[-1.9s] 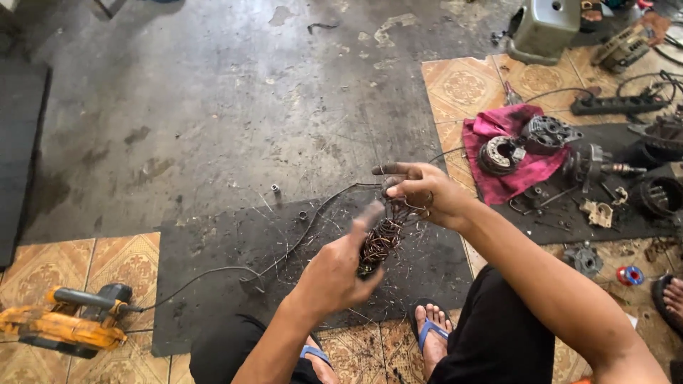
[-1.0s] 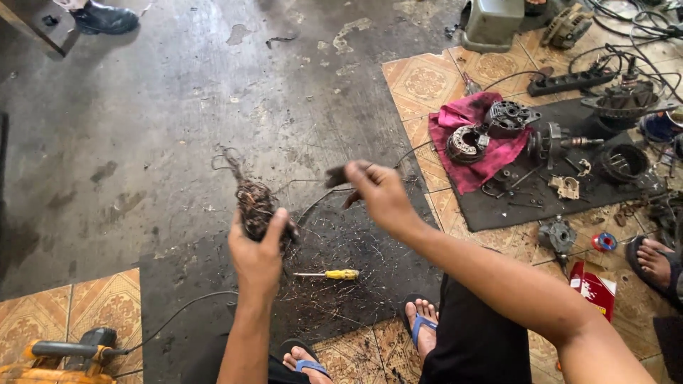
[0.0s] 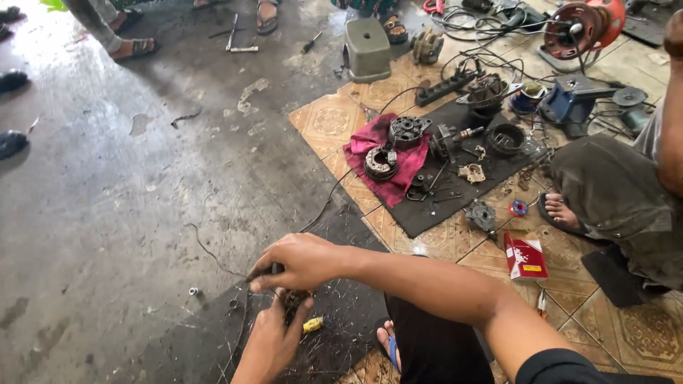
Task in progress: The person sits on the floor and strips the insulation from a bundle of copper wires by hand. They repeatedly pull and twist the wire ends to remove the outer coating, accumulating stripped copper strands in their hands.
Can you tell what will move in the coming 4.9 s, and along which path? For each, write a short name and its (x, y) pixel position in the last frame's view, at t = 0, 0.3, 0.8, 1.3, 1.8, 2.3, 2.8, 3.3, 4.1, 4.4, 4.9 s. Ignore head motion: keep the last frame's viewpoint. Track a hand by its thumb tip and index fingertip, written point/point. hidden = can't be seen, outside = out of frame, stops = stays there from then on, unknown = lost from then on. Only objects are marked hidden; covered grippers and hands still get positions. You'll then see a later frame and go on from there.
tangled copper wire bundle: (292, 300) (303, 307) (321, 325) (254, 314) (207, 297) (299, 307) (315, 305) (266, 294) (205, 288) (203, 286) (190, 316)
left hand: (309, 303)/(299, 292) (316, 314)/(295, 296) (335, 334)/(314, 307) (271, 321)/(245, 279) (211, 287)/(215, 286) (317, 314)/(301, 297) (330, 321)/(292, 284) (277, 308)/(269, 273) (213, 284)/(202, 278) (204, 289)/(205, 278) (194, 291)/(187, 283)
right hand: (251, 291)/(250, 279) (265, 295)/(243, 287) (267, 275)/(250, 276) (268, 219)/(261, 214) (248, 298)/(231, 294) (257, 301)/(264, 288) (277, 278)/(278, 270) (276, 260)/(283, 254) (250, 305)/(231, 300) (256, 308)/(235, 301) (245, 278)/(222, 253)

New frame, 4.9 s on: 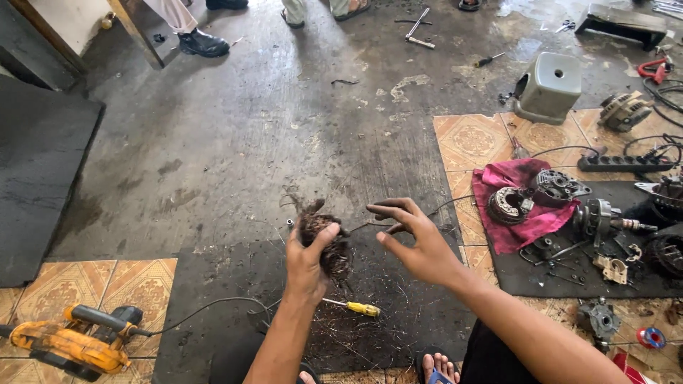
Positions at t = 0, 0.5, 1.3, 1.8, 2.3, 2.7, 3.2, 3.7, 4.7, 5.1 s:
tangled copper wire bundle: (324, 241) (310, 247) (332, 252) (344, 261) (338, 257) (338, 275) (345, 273) (344, 284) (341, 283) (338, 284)
left hand: (341, 224)/(330, 214) (319, 216)/(317, 227) (268, 209)/(322, 207) (299, 211)/(331, 242) (249, 227)/(327, 196) (255, 214)/(286, 255) (289, 211)/(331, 242) (282, 221)/(314, 256) (234, 238)/(270, 267) (264, 214)/(287, 239)
right hand: (378, 237)/(369, 206) (363, 269)/(350, 237) (336, 287)/(347, 269) (338, 307)/(347, 270) (334, 285)/(347, 283) (339, 311)/(356, 304) (358, 302)/(364, 302) (357, 312)/(372, 308) (360, 320)/(352, 317) (348, 322)/(352, 322)

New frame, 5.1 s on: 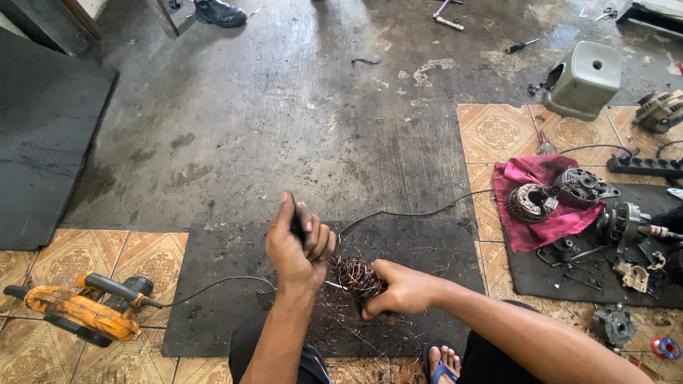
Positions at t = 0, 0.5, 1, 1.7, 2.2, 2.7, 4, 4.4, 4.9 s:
tangled copper wire bundle: (357, 276) (362, 264) (382, 262) (386, 261) (387, 252) (392, 250) (384, 257) stops
left hand: (285, 199)/(308, 227) (274, 197)/(306, 212) (335, 230)/(330, 266) (342, 231)/(338, 267) (345, 225)/(335, 263) (351, 228)/(348, 255) (334, 218)/(326, 257) (322, 224)/(320, 261) (309, 215)/(338, 240)
right hand: (365, 315)/(369, 315) (357, 300)/(367, 295) (389, 288)/(400, 283) (397, 280)/(391, 274) (407, 264)/(390, 247) (409, 264)/(394, 248) (409, 268)/(385, 240) stops

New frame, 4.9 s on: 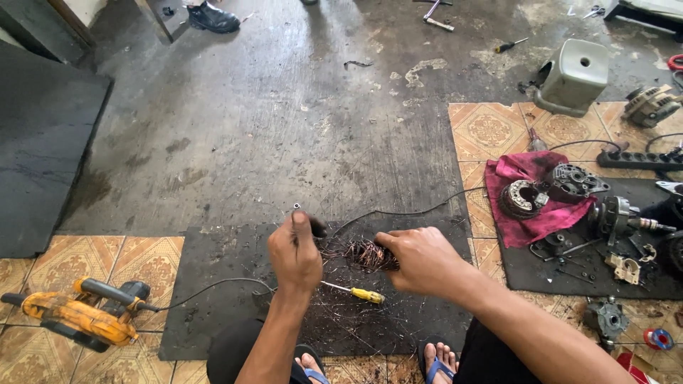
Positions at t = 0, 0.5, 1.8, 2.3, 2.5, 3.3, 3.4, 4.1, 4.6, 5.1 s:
tangled copper wire bundle: (370, 255) (381, 254) (407, 267) (407, 263) (408, 262) (403, 262) (404, 263) (331, 209) (300, 213) (380, 210)
left hand: (299, 213)/(328, 238) (343, 243)/(322, 275) (381, 282)/(362, 291) (382, 284)/(364, 268) (382, 283)/(358, 282) (377, 282)/(356, 283) (378, 281)/(356, 287) (362, 199)/(345, 202) (338, 205)/(328, 221) (340, 209)/(351, 218)
right hand: (398, 267)/(376, 240) (408, 267)/(382, 235) (440, 273)/(406, 251) (434, 268)/(414, 258) (427, 265)/(427, 261) (424, 266)/(406, 266) (426, 269)/(410, 270) (363, 229)/(344, 204) (383, 195)/(364, 188) (391, 184)/(361, 196)

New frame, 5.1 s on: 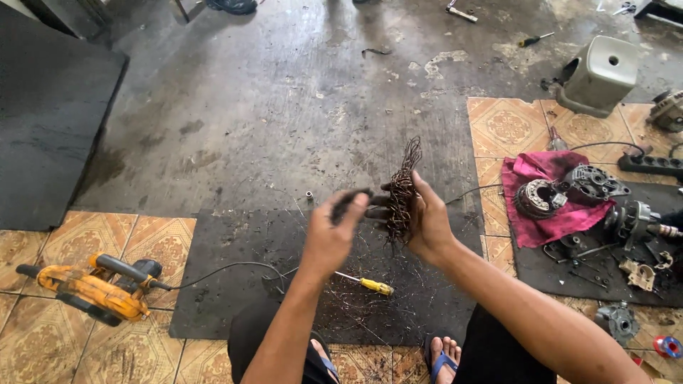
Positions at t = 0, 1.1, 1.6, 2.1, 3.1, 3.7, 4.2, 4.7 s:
tangled copper wire bundle: (401, 199) (392, 204) (363, 209) (231, 269) outside outside outside outside
left hand: (366, 196)/(374, 206) (323, 193)/(330, 191) (322, 184)/(347, 192) (181, 262)/(249, 221) outside outside outside outside
right hand: (415, 173)/(382, 185) (417, 170)/(376, 183) (417, 182)/(374, 186) (377, 221)/(342, 212) outside/(275, 379) outside/(279, 381) outside/(291, 366) outside/(277, 376)

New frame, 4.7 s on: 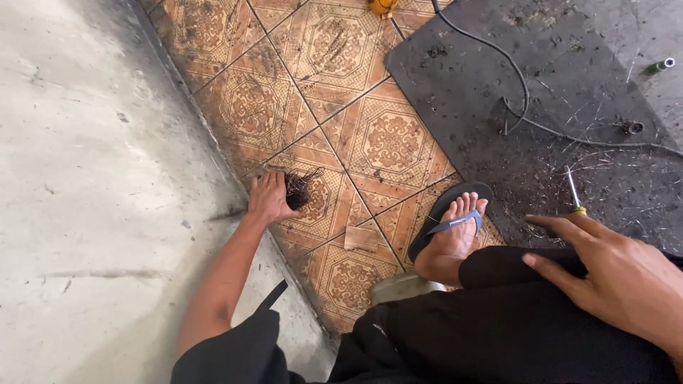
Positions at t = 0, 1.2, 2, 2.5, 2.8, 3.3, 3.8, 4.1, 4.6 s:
tangled copper wire bundle: (295, 192) (332, 179) hidden hidden hidden hidden hidden hidden hidden
small bunch of thin wire strands: hidden hidden hidden (470, 270) (638, 278) outside outside outside outside
left hand: (304, 216)/(281, 171) (327, 196)/(323, 158) (595, 308)/(575, 278) (492, 282)/(484, 271) (636, 297)/(611, 273) outside outside outside outside
right hand: (527, 262)/(530, 215) outside outside outside outside outside outside outside outside

